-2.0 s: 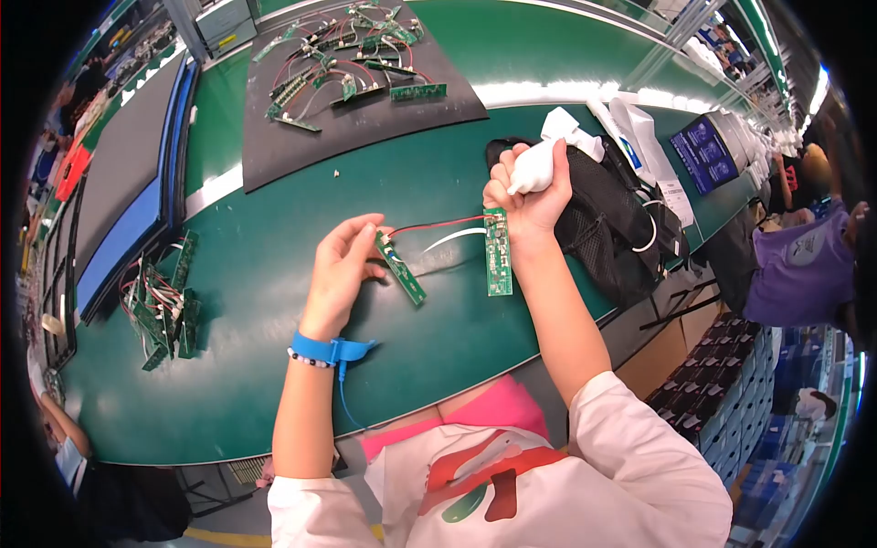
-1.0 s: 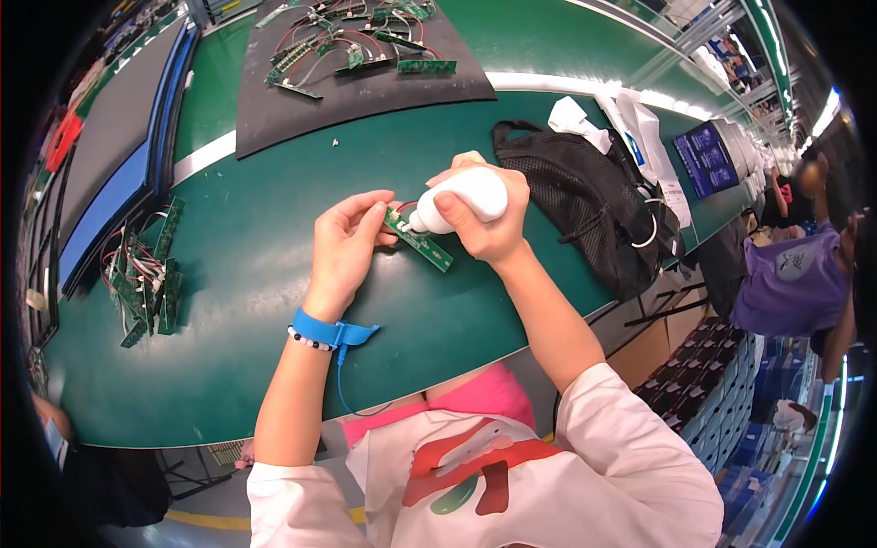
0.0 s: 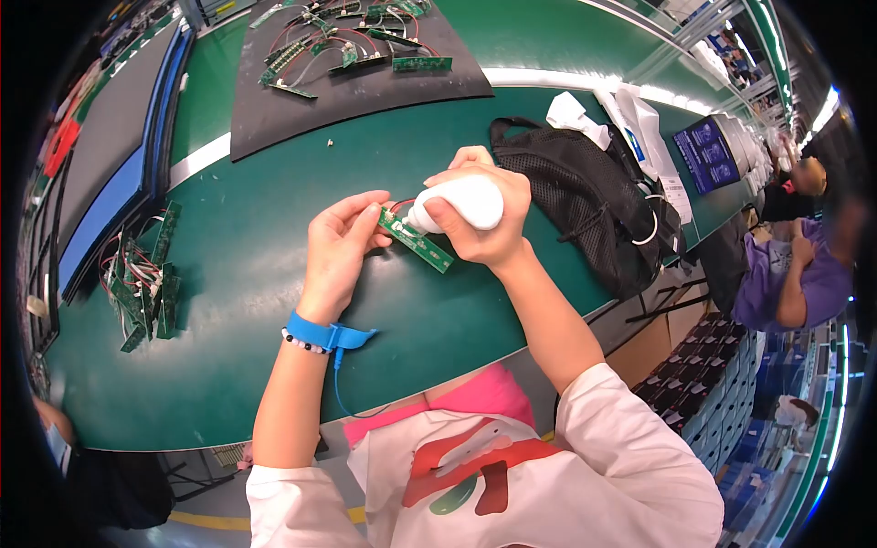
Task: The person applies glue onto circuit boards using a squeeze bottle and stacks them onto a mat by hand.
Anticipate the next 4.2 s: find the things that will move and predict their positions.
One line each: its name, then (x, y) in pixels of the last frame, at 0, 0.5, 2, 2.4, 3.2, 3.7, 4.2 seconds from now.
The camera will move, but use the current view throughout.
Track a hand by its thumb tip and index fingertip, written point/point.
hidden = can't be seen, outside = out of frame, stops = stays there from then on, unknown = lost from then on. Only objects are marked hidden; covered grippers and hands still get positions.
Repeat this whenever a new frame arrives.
white glue squeeze bottle: (459, 204) (539, 141) (515, 144) stops
wired pair of green circuit boards: (417, 238) (411, 208) (277, 101) stops
left hand: (377, 206)/(387, 196) (338, 182)/(349, 169) outside (151, 274)/(131, 265) (223, 369)/(212, 364) (160, 336)/(151, 338) unknown
right hand: (426, 202)/(440, 188) (576, 123)/(537, 125) (553, 121)/(513, 128) (554, 121)/(515, 124) (550, 122)/(506, 127) stops

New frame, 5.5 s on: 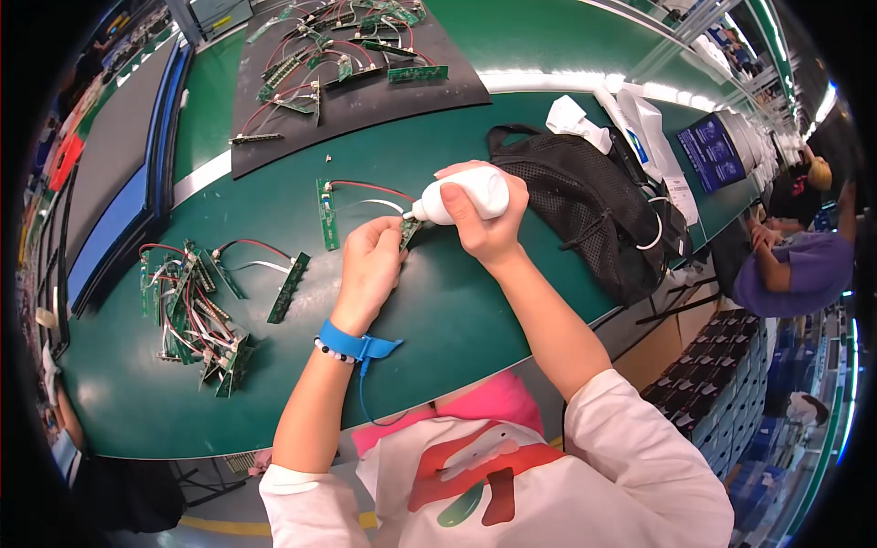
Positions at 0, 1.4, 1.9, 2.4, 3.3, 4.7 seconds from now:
white glue squeeze bottle: (463, 196) (487, 167) (507, 158) (539, 146) (464, 206) (561, 152)
wired pair of green circuit boards: (367, 216) (415, 233) (439, 251) (435, 234) hidden outside
left hand: (396, 224)/(415, 230) (447, 244)/(458, 248) (382, 222)/(367, 201) (368, 204)/(381, 198) unknown
right hand: (439, 188)/(449, 182) (523, 143)/(473, 154) (547, 130)/(498, 143) (565, 125)/(532, 128) (439, 199)/(446, 191) (589, 135)/(564, 142)

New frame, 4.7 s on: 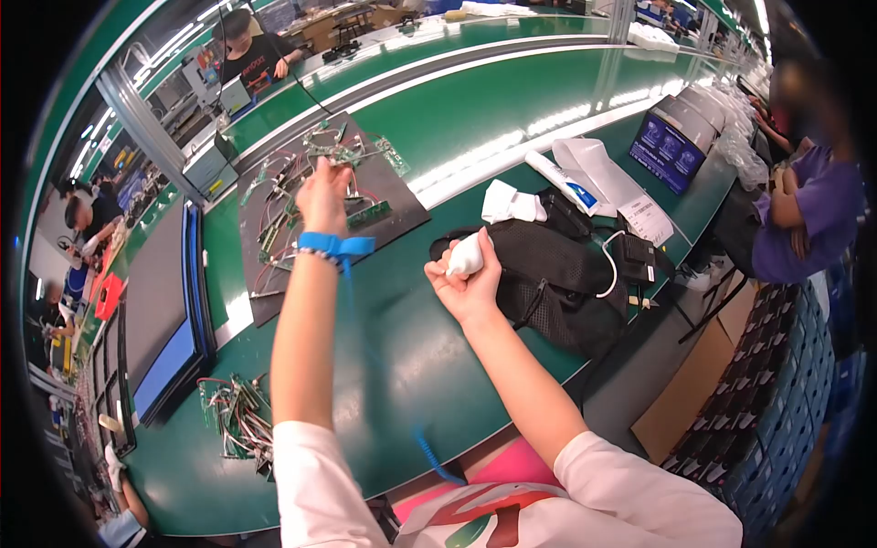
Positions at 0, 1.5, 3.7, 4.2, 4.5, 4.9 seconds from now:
white glue squeeze bottle: (466, 256) hidden hidden hidden hidden (443, 266)
wired pair of green circuit boards: (349, 151) (374, 193) stops

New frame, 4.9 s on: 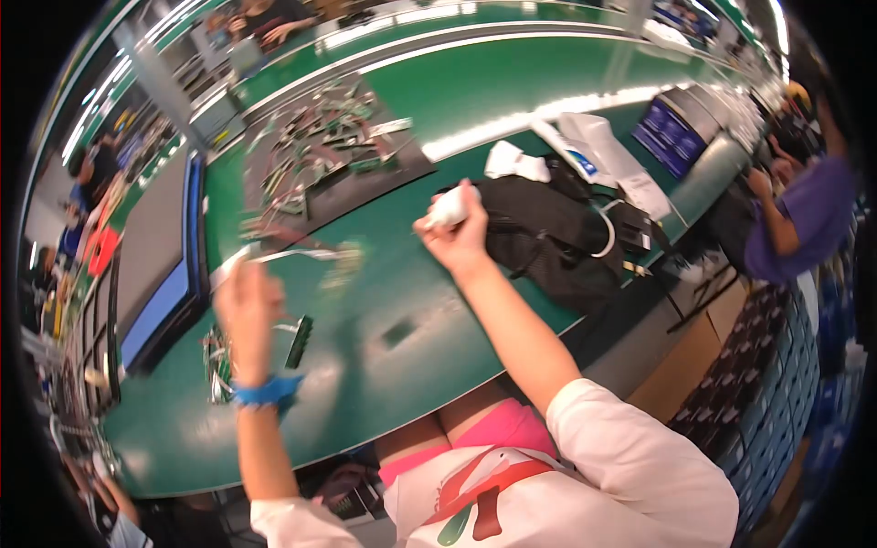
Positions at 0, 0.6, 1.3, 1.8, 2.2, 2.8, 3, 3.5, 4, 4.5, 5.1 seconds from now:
white glue squeeze bottle: (448, 208) (387, 258) (382, 258) (382, 263) (385, 264) (406, 237) (430, 221) (408, 226) (399, 248) (394, 251) (391, 255)
wired pair of green circuit boards: (290, 263) (382, 269) (381, 268) (382, 269) (380, 269) (376, 277) (389, 241) (377, 260) (356, 257) stops
left hand: (253, 268)/(257, 265) (360, 284)/(367, 272) (361, 288)/(367, 277) (361, 288)/(368, 278) (358, 287)/(367, 276) (337, 277)/(335, 266) (347, 279)/(338, 263) (355, 275)/(366, 268) (339, 273)/(348, 265) stops
right hand: (468, 185)/(451, 192) (370, 257)/(380, 239) (367, 254)/(376, 237) (362, 263)/(371, 244) (367, 262)/(375, 241) (410, 206)/(392, 228) (449, 188)/(417, 213) (418, 194)/(399, 212) (381, 243)/(390, 235) (375, 246)/(384, 237) (373, 251)/(382, 240)

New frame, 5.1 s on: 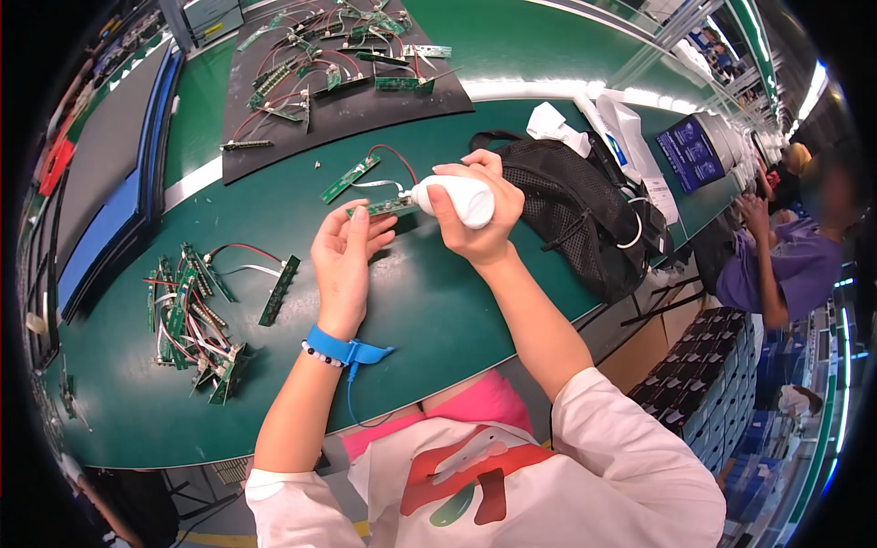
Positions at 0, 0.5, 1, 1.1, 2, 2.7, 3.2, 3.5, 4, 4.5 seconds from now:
white glue squeeze bottle: (455, 199) (492, 159) (488, 158) (487, 158) (469, 166) (471, 165) (492, 159) (472, 177) (447, 197) (441, 200)
wired pair of green circuit boards: (373, 190) (338, 133) (265, 23) (282, 31) hidden hidden hidden hidden hidden hidden
wired pair of green circuit boards: hidden hidden hidden hidden (159, 307) (81, 262) (392, 237) (411, 228) (399, 229) (397, 228)
left hand: (362, 209)/(370, 200) (299, 154)/(312, 146) (237, 18)/(242, 28) (241, 42)/(248, 58) (158, 315)/(145, 312) (60, 310)/(56, 315) (341, 220)/(340, 221) (375, 234)/(383, 222) (393, 242)/(393, 222) (393, 242)/(395, 221)
right hand: (430, 188)/(446, 177) (514, 135)/(495, 138) (503, 134)/(484, 143) (502, 133)/(484, 142) (485, 139)/(469, 142) (490, 136)/(468, 144) (521, 134)/(485, 145) (480, 155)/(467, 157) (425, 189)/(435, 182) (417, 193)/(428, 184)

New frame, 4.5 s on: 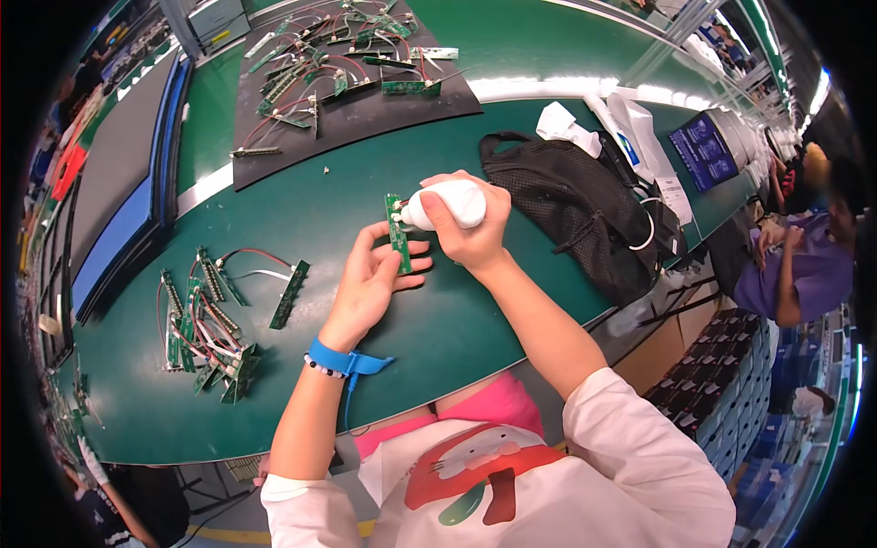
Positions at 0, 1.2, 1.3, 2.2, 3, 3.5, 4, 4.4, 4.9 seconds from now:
white glue squeeze bottle: (445, 205) (475, 186) (487, 180) (479, 192) (457, 220) (510, 171) (503, 162) (502, 161) (482, 169)
wired pair of green circuit boards: (404, 233) (399, 229) (408, 225) (386, 210) (379, 209) (379, 206) (328, 42) (361, 93) (361, 93)
left hand: (399, 247)/(402, 226) (370, 232)/(357, 210) (374, 233)/(353, 211) (375, 227)/(381, 219) (380, 230)/(382, 222) (365, 224)/(374, 217) (301, 35)/(310, 44) (327, 91)/(313, 98) (225, 289)/(214, 271)
right hand: (422, 199)/(432, 189) (485, 147)/(453, 182) (502, 141)/(468, 173) (465, 179)/(465, 177) (426, 211)/(444, 195) (523, 150)/(511, 148) (520, 135)/(501, 142) (518, 136)/(505, 143) (499, 139)/(486, 144)

